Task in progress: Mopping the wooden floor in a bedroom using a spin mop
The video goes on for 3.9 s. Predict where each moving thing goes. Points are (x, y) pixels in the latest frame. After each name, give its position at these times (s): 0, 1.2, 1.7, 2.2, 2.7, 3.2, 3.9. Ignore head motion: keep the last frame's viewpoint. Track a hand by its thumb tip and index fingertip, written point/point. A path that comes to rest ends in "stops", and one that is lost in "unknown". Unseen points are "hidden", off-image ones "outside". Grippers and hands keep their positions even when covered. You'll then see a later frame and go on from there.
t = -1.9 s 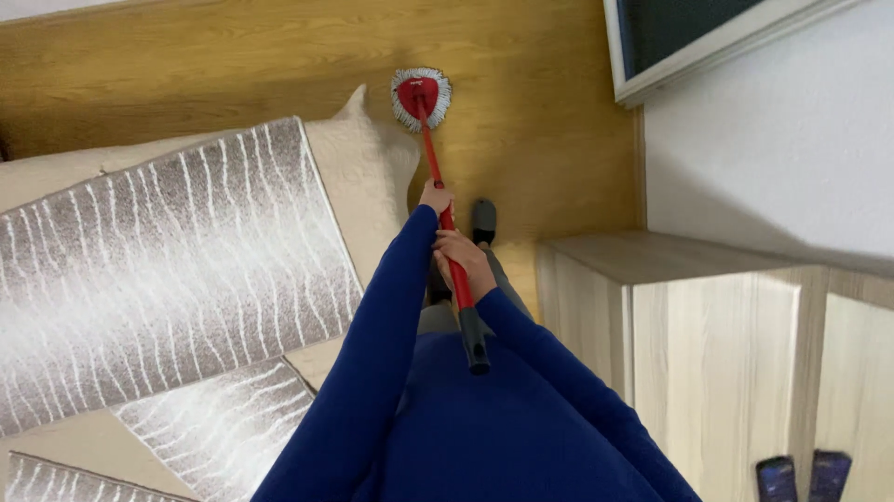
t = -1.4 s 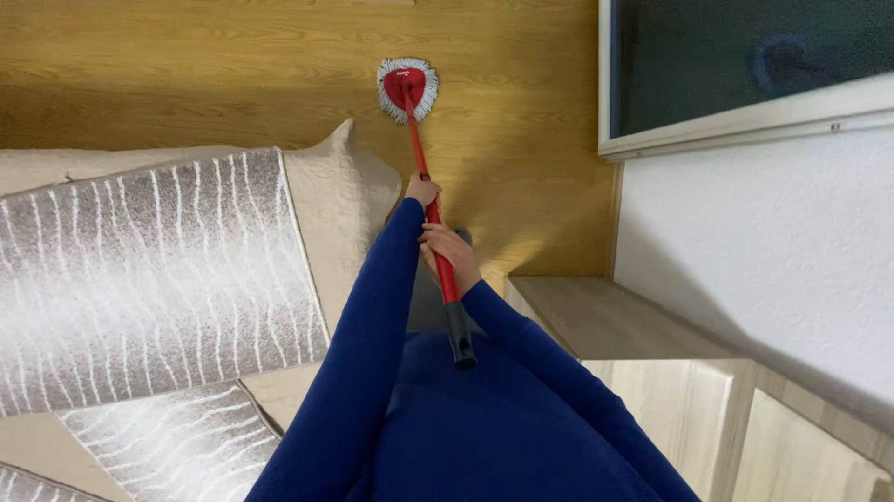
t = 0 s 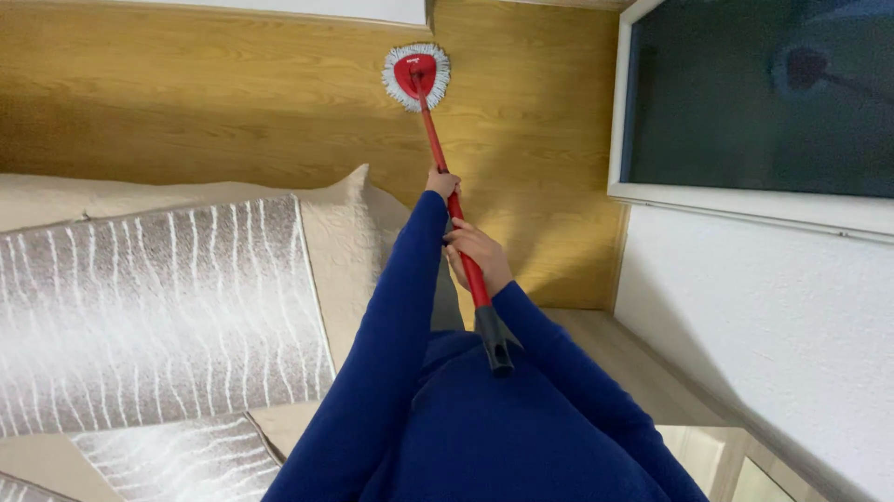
red spin mop with white fringe: (454, 208) (526, 233) (493, 146) (478, 147) (483, 225) (501, 311) (513, 225)
left hand: (462, 177)/(445, 162) (518, 201)/(501, 189) (496, 131)/(480, 117) (483, 130)/(470, 113) (488, 200)/(478, 181) (507, 273)/(498, 261) (521, 200)/(516, 193)
right hand: (445, 246)/(447, 252) (538, 269)/(538, 273) (493, 152)/(493, 163) (472, 152)/(472, 159) (475, 266)/(476, 271) (492, 364)/(491, 364) (516, 249)/(518, 249)

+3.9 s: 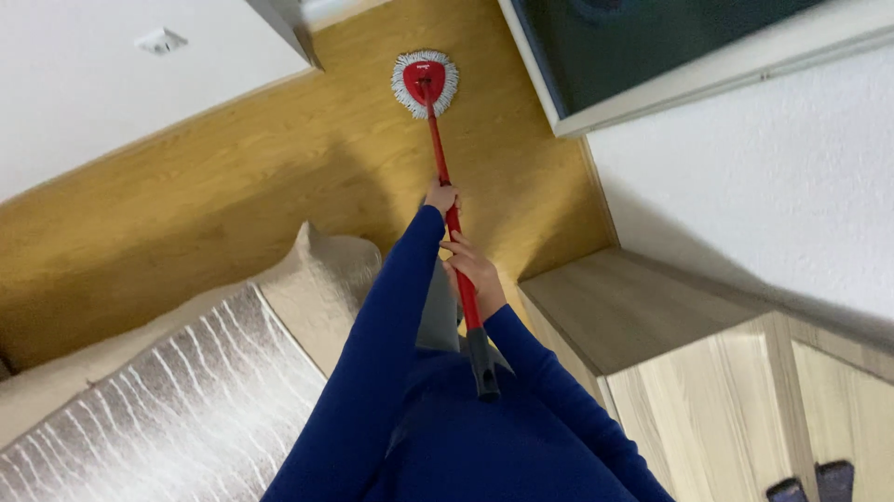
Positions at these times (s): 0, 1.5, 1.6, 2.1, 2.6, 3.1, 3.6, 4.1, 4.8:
red spin mop with white fringe: (453, 220) (503, 290) (512, 301) (523, 248) (516, 169) (510, 200) (499, 289) (485, 337) (442, 242)
left hand: (462, 187)/(456, 182) (507, 254)/(502, 251) (514, 260)/(511, 260) (523, 221)/(506, 211) (518, 152)/(502, 135) (512, 178)/(502, 168) (493, 244)/(470, 234) (477, 289)/(459, 281) (433, 205)/(414, 204)
right hand: (440, 253)/(445, 250) (499, 355)/(503, 352) (509, 364)/(512, 361) (529, 288)/(529, 292) (519, 186)/(518, 192) (511, 232)/(511, 235) (512, 356)/(514, 359) (500, 419)/(504, 420) (448, 291)/(451, 296)

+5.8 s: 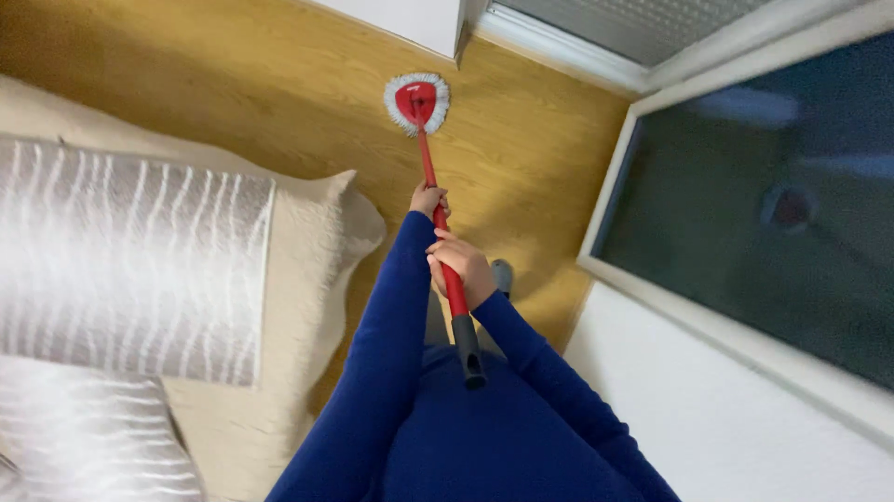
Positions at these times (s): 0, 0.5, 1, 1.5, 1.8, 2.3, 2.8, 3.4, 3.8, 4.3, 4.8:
red spin mop with white fringe: (439, 219) (487, 269) (485, 269) (456, 223) (425, 200) (385, 157) (333, 115) (252, 100) (180, 78) (112, 60) (52, 25)
left hand: (449, 190)/(436, 179) (475, 229)/(463, 227) (466, 232)/(463, 234) (440, 198)/(431, 201) (409, 176)/(402, 183) (380, 143)/(370, 153) (336, 111)/(331, 120) (272, 97)/(265, 116) (216, 81)/(212, 101) (167, 66)/(165, 87) (109, 34)/(113, 59)
right hand: (426, 256)/(432, 263) (503, 320)/(512, 324) (510, 319)/(517, 324) (475, 253)/(481, 259) (434, 224)/(440, 228) (376, 168)/(381, 169) (309, 111)/(316, 113) (193, 83)/(208, 87) (93, 61)/(110, 65) outside/(1, 33) outside

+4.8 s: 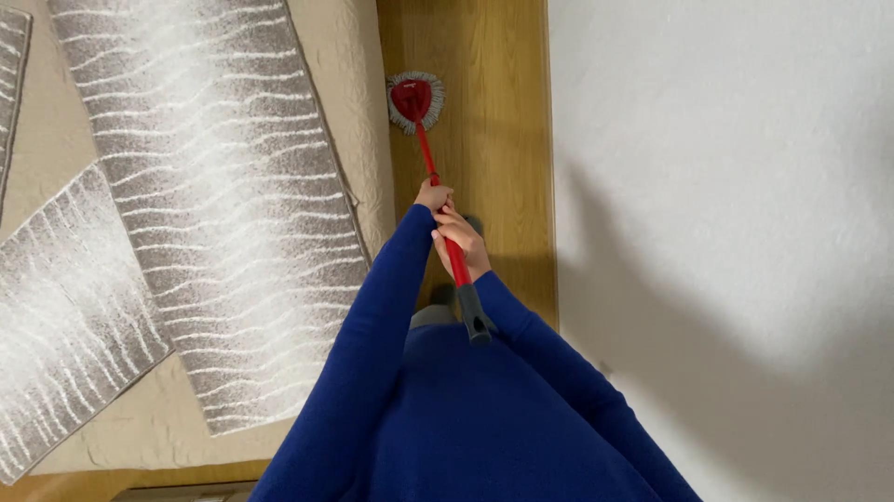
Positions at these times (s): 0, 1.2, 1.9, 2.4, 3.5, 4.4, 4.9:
red spin mop with white fringe: (441, 212) (420, 61) (414, 47) (449, 137) (484, 219) (471, 54) (476, 79)
left hand: (454, 192)/(435, 182) (435, 65)/(415, 59) (430, 55)/(410, 48) (462, 125)/(453, 119) (491, 201)/(471, 184) (482, 67)/(465, 52) (484, 82)/(470, 70)
right hand: (426, 230)/(433, 233) (396, 26)/(404, 35) outside/(397, 8) (439, 140)/(444, 144) (479, 236)/(482, 239) (456, 11)/(462, 19) (457, 53)/(467, 58)

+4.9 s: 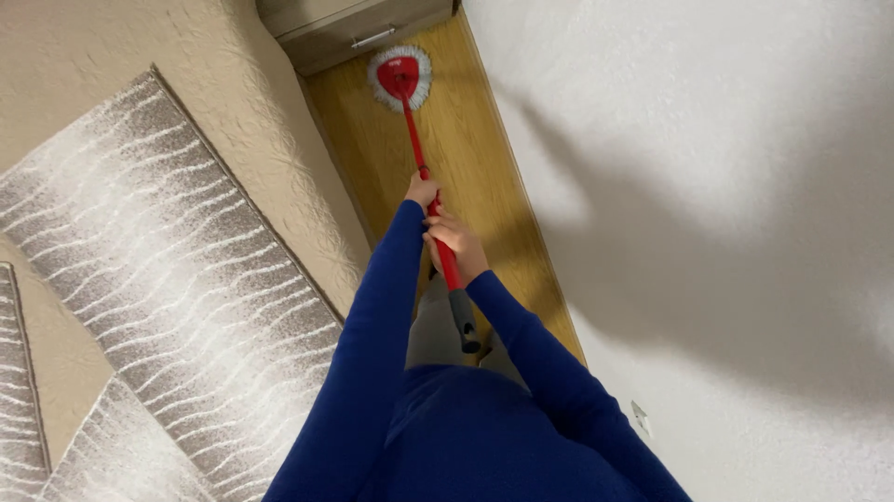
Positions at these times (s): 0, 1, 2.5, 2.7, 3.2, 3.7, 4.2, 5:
red spin mop with white fringe: (433, 209) (542, 349) (508, 186) (499, 167) (496, 183) (513, 270) (533, 369) (489, 333)
left hand: (441, 189)/(423, 175) (534, 301)/(533, 300) (504, 165)/(491, 154) (499, 151)/(483, 140) (494, 161)/(476, 151) (508, 238)/(497, 227) (524, 324)/(516, 313) (482, 296)/(462, 283)
right hand: (411, 232)/(421, 227) (558, 419)/(561, 422) (509, 202)/(511, 207) (494, 176)/(501, 181) (495, 196)/(501, 201) (523, 321)/(528, 321) (548, 438)/(551, 437) (494, 394)/(500, 398)

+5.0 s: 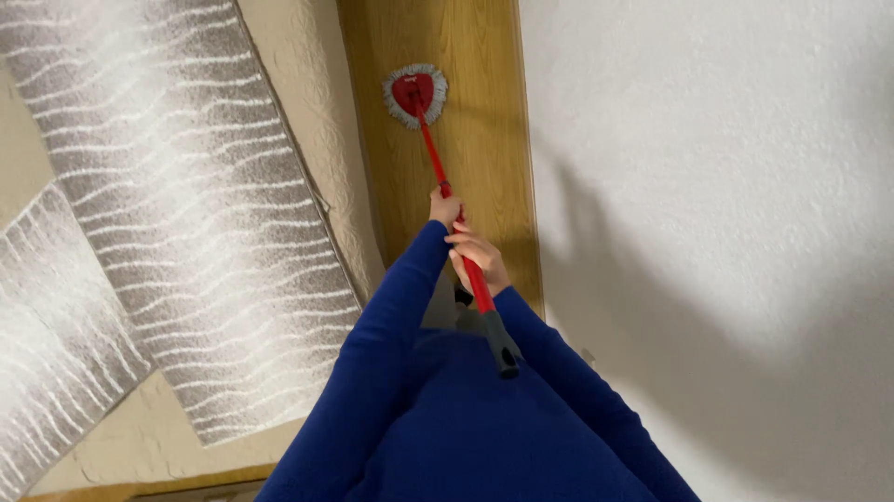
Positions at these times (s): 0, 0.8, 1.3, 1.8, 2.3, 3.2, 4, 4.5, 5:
red spin mop with white fringe: (458, 223) (428, 208) (447, 301) (490, 374) (481, 343) (465, 243) (525, 376) (541, 439) (538, 372)
left hand: (460, 202)/(443, 189) (441, 188)/(420, 172) (452, 269)/(430, 251) (493, 332)/(475, 309) (491, 313)/(470, 284) (471, 217)/(455, 200) (518, 323)/(511, 314) (540, 383)/(527, 363) (537, 323)/(525, 310)
right hand: (449, 249)/(453, 258) (412, 231)/(418, 238) (438, 349)/(444, 355) (485, 438)/(487, 442) (477, 390)/(479, 391) (459, 276)/(463, 281) (532, 452)/(535, 456) outside (545, 432)/(544, 433)

